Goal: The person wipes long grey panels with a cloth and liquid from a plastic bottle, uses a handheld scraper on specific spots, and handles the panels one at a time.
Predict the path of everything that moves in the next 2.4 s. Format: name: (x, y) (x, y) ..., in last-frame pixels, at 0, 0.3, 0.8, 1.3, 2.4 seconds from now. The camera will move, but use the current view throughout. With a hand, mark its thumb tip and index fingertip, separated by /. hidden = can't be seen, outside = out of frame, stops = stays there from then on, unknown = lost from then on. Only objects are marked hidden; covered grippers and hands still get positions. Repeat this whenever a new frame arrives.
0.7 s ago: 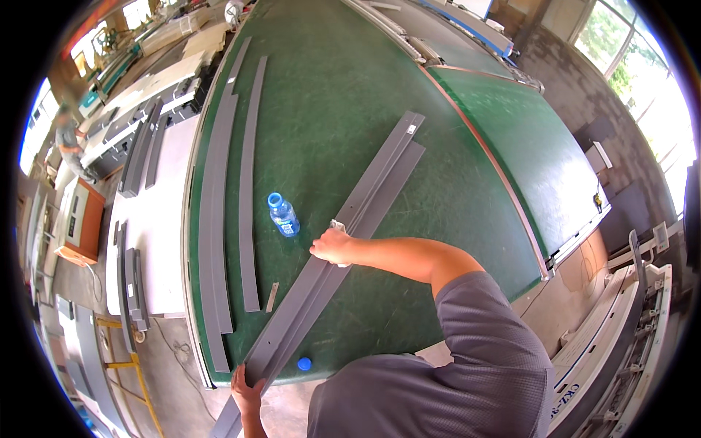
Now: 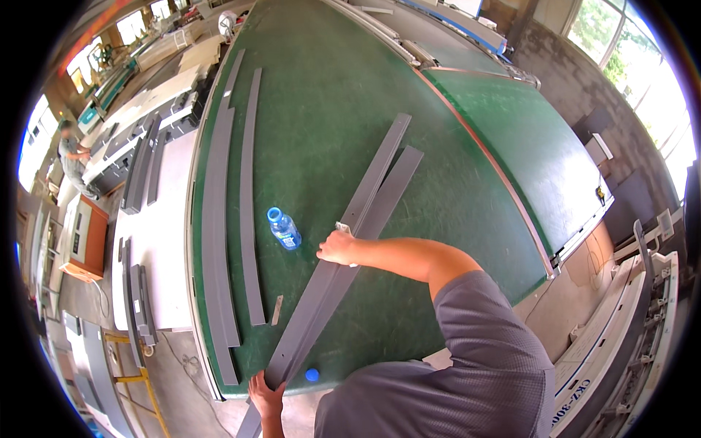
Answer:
long grey panel with white label: (322, 279) (325, 280) (322, 314) (302, 338) (314, 319)
small whitish cloth: (344, 230) (340, 233) (342, 272) (351, 301) (305, 239)
blue bottle cap: (312, 376) (312, 376) (312, 376) (312, 376) (296, 374)
left hand: (285, 385)/(263, 370) (284, 383)/(263, 366) (277, 408)/(252, 387) (277, 399)/(259, 384) (305, 377)/(292, 366)
right hand: (334, 256)/(329, 252) (334, 259)/(329, 256) (334, 300)/(327, 296) (345, 304)/(328, 291) (285, 229)/(289, 208)

